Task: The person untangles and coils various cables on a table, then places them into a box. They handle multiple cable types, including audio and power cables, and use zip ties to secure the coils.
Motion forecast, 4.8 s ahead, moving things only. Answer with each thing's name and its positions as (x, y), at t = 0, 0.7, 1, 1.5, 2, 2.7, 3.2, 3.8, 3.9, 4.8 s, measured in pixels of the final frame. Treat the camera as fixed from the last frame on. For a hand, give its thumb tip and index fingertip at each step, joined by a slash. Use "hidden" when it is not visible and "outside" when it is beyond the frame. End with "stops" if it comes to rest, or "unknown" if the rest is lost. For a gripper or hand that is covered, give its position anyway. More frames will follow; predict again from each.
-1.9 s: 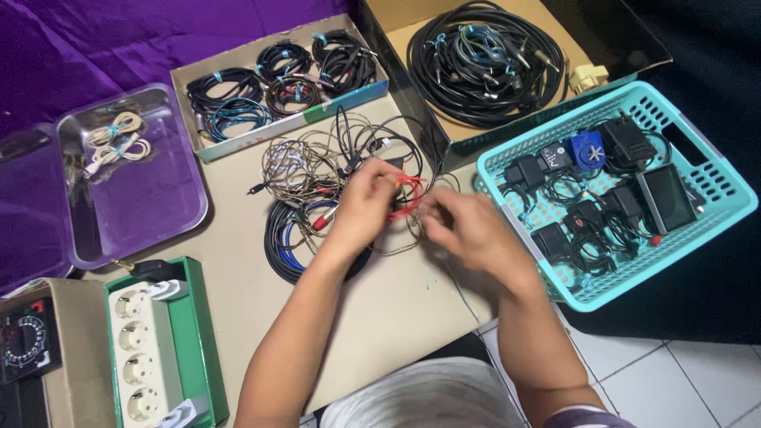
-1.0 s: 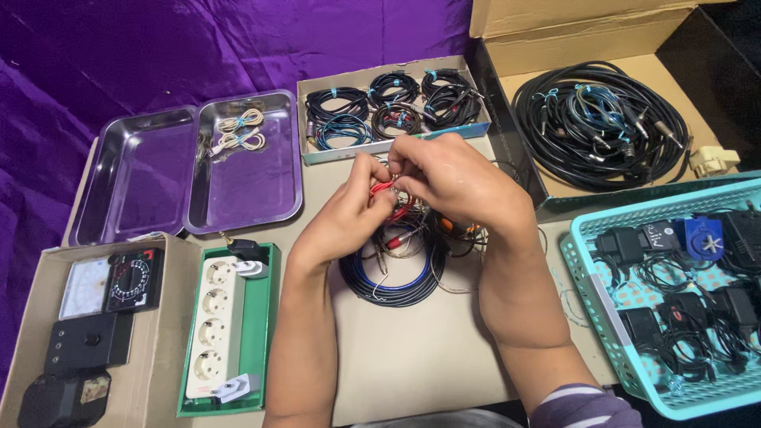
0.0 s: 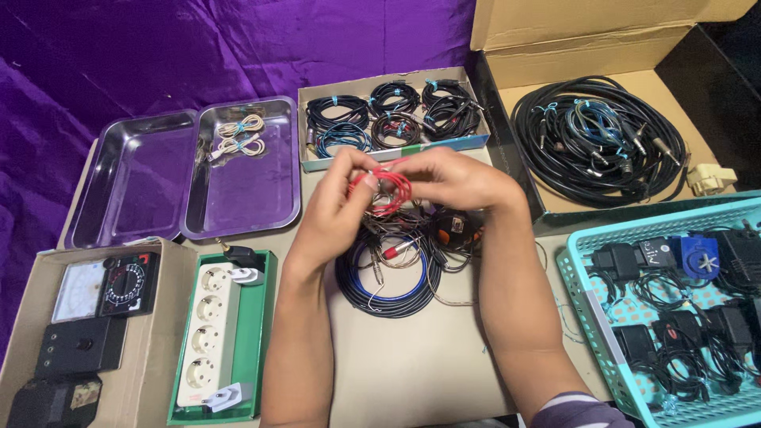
coiled red cable: (384, 191) (356, 160) (361, 162) (353, 163) (421, 201) (370, 159) (409, 195) (381, 169) (382, 166) (399, 188)
light blue twist tie: hidden hidden hidden hidden hidden hidden (415, 177) (370, 165) (372, 163) (389, 175)
left hand: (373, 180)/(376, 172) (350, 161)/(352, 154) (357, 163)/(359, 158) (347, 161)/(348, 153) (406, 201)/(413, 186) (361, 166)/(367, 159) (401, 194)/(402, 171) (367, 166)/(375, 159) (369, 167)/(376, 160) (386, 180)/(393, 173)
right hand: (399, 189)/(386, 178) (367, 192)/(370, 183) (376, 195)/(375, 171) (365, 189)/(370, 179) (409, 160)/(410, 161) (369, 194)/(370, 182) (422, 160)/(423, 168) (405, 186)/(400, 173) (389, 196)/(390, 180) (411, 155)/(407, 144)

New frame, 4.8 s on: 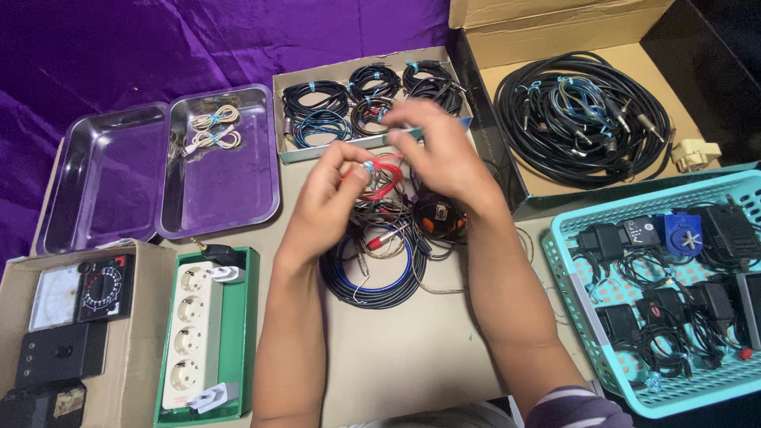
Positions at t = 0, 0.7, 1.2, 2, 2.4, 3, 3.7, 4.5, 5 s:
coiled red cable: (379, 180) (350, 146) (386, 181) (356, 157) (353, 160) (364, 152) (355, 155) (350, 143) (353, 144)
light blue twist tie: (369, 166) (337, 149) (376, 169) (352, 153) (356, 159) (381, 154) (380, 161) (378, 169) (377, 158)
left hand: (365, 171)/(372, 164) (338, 154)/(339, 141) (372, 174)/(382, 165) (334, 151)/(350, 147) (337, 149)/(365, 151) (373, 158)/(375, 151) (358, 150)/(357, 147) (372, 164)/(371, 158) (374, 161)/(372, 156)
right hand: (391, 144)/(386, 132) (358, 181)/(361, 172) (397, 144)/(392, 136) (367, 163)/(370, 154) (362, 165)/(363, 151) (385, 141)/(388, 148) (390, 153)/(377, 151) (378, 160)/(373, 148) (378, 153)/(380, 141)

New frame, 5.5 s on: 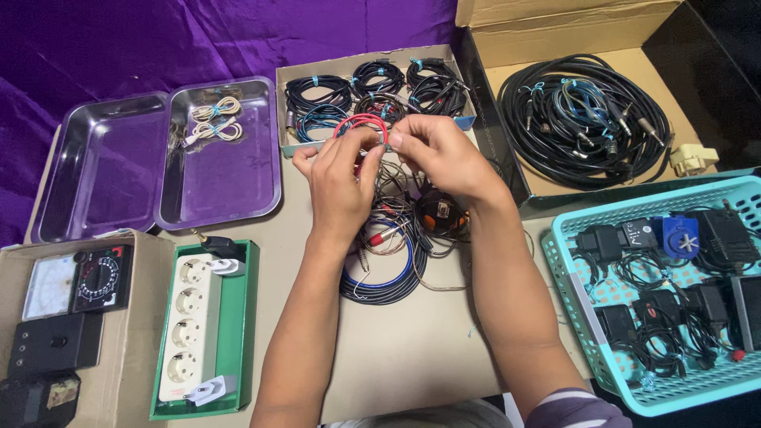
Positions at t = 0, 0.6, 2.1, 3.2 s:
coiled red cable: (361, 130) (386, 164) (390, 166) (390, 169)
left hand: (381, 150)/(378, 144) (378, 149)/(373, 143) (377, 144)/(376, 144) (360, 141)/(369, 148)

